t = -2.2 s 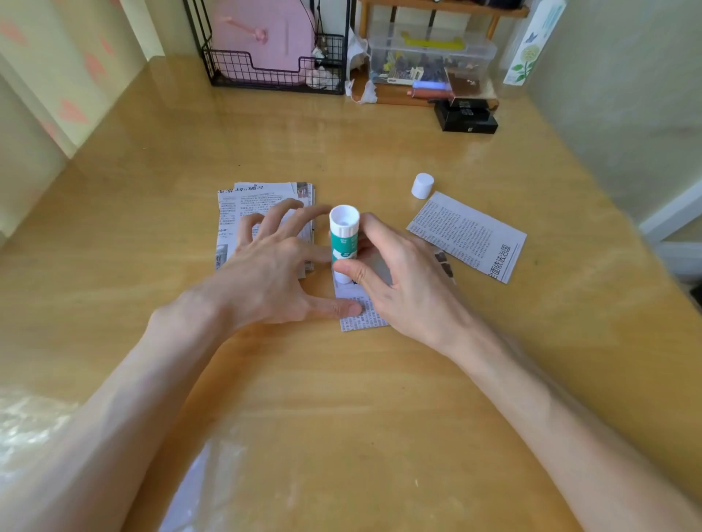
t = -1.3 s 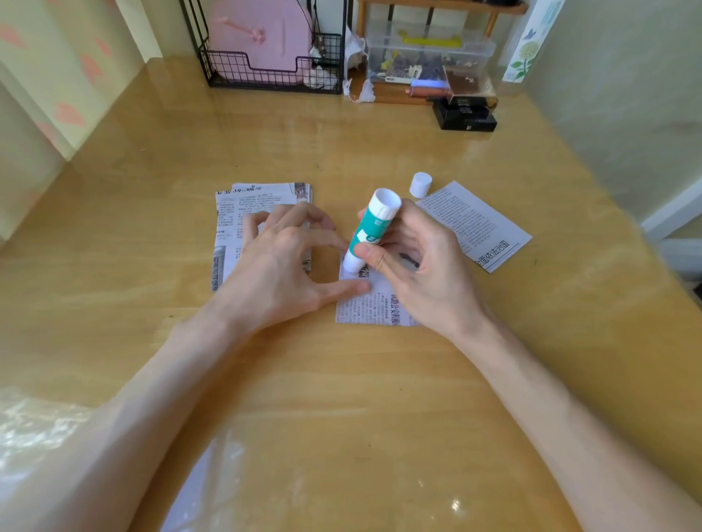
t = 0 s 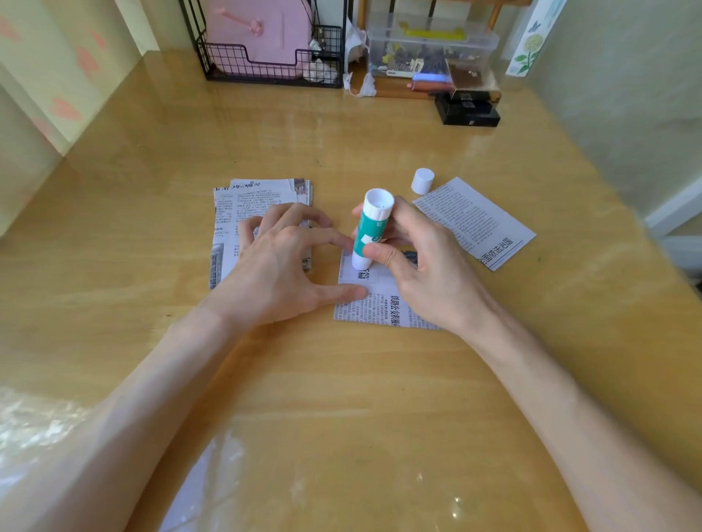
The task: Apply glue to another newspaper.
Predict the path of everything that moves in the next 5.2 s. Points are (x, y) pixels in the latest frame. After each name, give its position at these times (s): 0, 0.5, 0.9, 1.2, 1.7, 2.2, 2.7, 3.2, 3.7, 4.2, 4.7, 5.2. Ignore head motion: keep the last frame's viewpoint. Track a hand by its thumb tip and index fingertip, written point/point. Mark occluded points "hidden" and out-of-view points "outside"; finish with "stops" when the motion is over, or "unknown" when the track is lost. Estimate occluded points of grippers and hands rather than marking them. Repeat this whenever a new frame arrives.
green and white glue stick: (370, 229) (372, 226) (377, 224) (415, 196) (356, 234) (371, 232) (394, 233) (423, 235) (451, 236) (468, 237) (523, 209) (364, 215)
right hand: (369, 244)/(367, 224) (370, 240)/(377, 221) (372, 238)/(382, 216) (403, 208)/(418, 188) (348, 248)/(363, 237) (366, 248)/(380, 238) (387, 248)/(399, 233) (418, 252)/(431, 239) (446, 250)/(459, 241) (461, 252)/(476, 247) (507, 226)/(521, 217) (357, 229)/(370, 216)

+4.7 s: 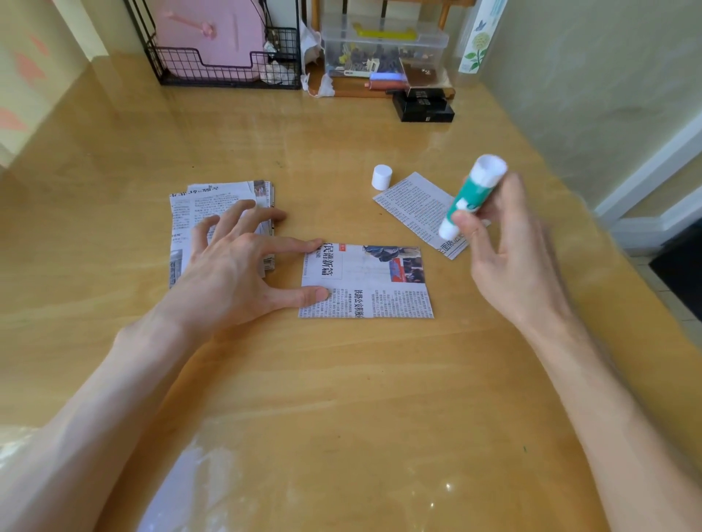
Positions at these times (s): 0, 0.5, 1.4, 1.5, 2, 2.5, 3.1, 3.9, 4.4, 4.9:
green and white glue stick: (471, 197) (321, 211) (315, 221) (316, 221) (332, 222) (357, 223) (390, 228) (422, 228) (461, 191) (329, 211)
left hand: (327, 293)/(320, 246) (325, 297)/(320, 250) (327, 295)/(313, 247) (326, 296)/(313, 248) (331, 298)/(319, 247) (327, 296)/(317, 244) (326, 295)/(319, 248) (327, 295)/(318, 248) (327, 296)/(320, 249) (327, 297)/(307, 234)
right hand: (458, 215)/(470, 205) (315, 226)/(327, 212) (309, 235)/(326, 223) (310, 234)/(326, 223) (333, 235)/(340, 221) (359, 237)/(363, 219) (393, 243)/(390, 222) (423, 244)/(423, 227) (450, 210)/(457, 193) (325, 225)/(337, 210)

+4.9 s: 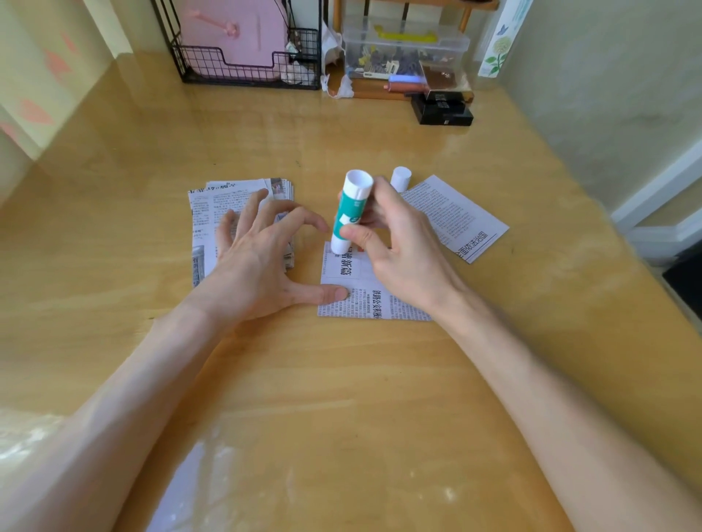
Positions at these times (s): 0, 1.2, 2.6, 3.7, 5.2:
green and white glue stick: (350, 212) (379, 218) (490, 201) (338, 247) (452, 250)
left hand: (347, 297)/(327, 234) (344, 297)/(319, 254) (343, 294)/(321, 254) (337, 315)/(337, 248) (334, 316)/(337, 246)
right hand: (346, 226)/(358, 212) (370, 234)/(384, 218) (474, 212)/(486, 198) (329, 263)/(347, 252) (439, 265)/(454, 252)

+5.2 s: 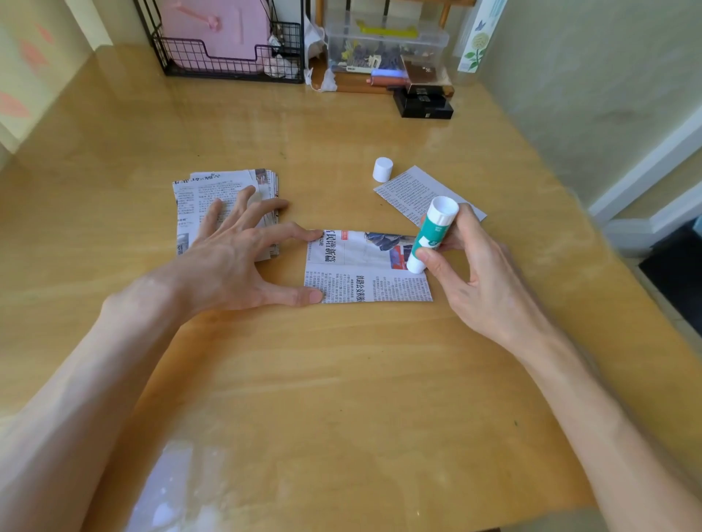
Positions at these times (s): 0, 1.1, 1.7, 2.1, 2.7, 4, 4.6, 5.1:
green and white glue stick: (431, 235) (310, 238) (341, 239) (383, 241) (438, 243) (321, 248) (361, 252) (416, 252)
right hand: (418, 249)/(433, 237) (303, 254)/(323, 243) (333, 256)/(350, 244) (375, 256)/(387, 244) (428, 258)/(440, 242) (304, 258)/(326, 248) (347, 261)/(367, 256) (403, 262)/(419, 255)

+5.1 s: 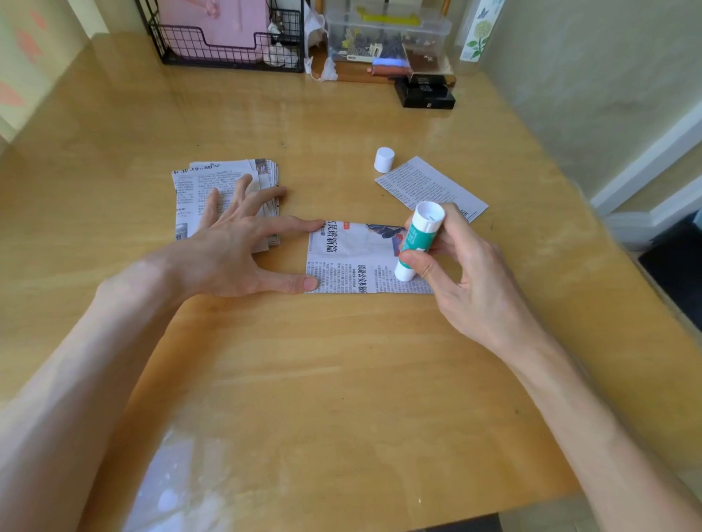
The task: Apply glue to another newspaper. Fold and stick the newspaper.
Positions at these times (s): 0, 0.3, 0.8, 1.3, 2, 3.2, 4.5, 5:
green and white glue stick: (418, 241) (441, 241) (405, 219) (329, 243) (312, 258) (431, 257) (378, 162) (359, 164)
newspaper piece with colour photo: (369, 258) (369, 258) (369, 258) (360, 260) (353, 263) (352, 264) (362, 259) (362, 259)
left hand: (315, 285)/(326, 222) (318, 284)/(326, 224) (318, 286)/(330, 222) (309, 288)/(326, 234) (310, 293)/(321, 219) (301, 289)/(318, 213) (316, 282)/(329, 200) (319, 292)/(332, 191)
right hand: (405, 251)/(421, 245) (426, 251)/(439, 240) (394, 227)/(400, 209) (320, 250)/(338, 242) (307, 265)/(320, 256) (414, 267)/(428, 259) (369, 187)/(377, 158) (346, 197)/(354, 172)

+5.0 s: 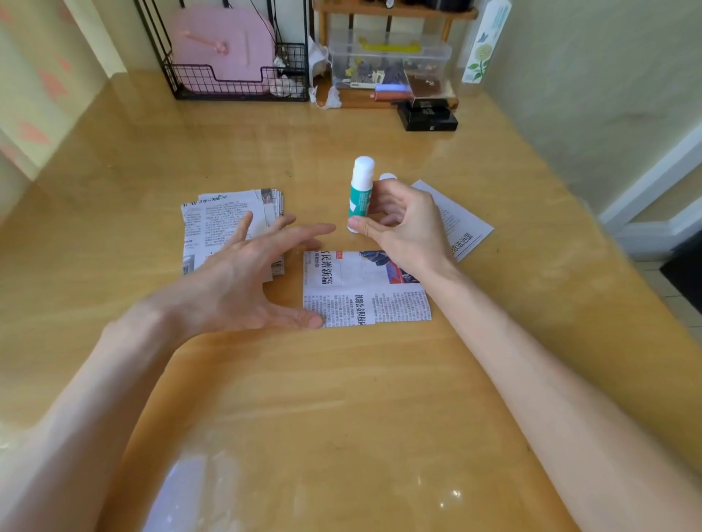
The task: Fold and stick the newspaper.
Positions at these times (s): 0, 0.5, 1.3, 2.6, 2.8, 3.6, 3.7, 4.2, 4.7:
newspaper piece with colour photo: (365, 287) (372, 285) (377, 318) stops
newspaper piece with text and blank margin: (450, 219) (450, 219) (449, 221) (477, 245) (411, 263) (378, 277) (373, 280) (358, 287) (355, 288)
left hand: (322, 324)/(334, 221) (337, 314)/(344, 212) (330, 277)/(334, 208) (302, 226)/(314, 208) (310, 229)/(317, 213) (301, 239)/(309, 218) (299, 241)/(309, 219) (304, 251)/(312, 225) (294, 246)/(302, 220)
right hand: (349, 225)/(357, 200) (437, 227)/(481, 208) (439, 229)/(474, 224) (476, 245)/(468, 223) (436, 251)/(427, 239) (411, 254)/(412, 254) (409, 256)/(412, 256) (406, 256)/(406, 257) (409, 257)/(410, 243)

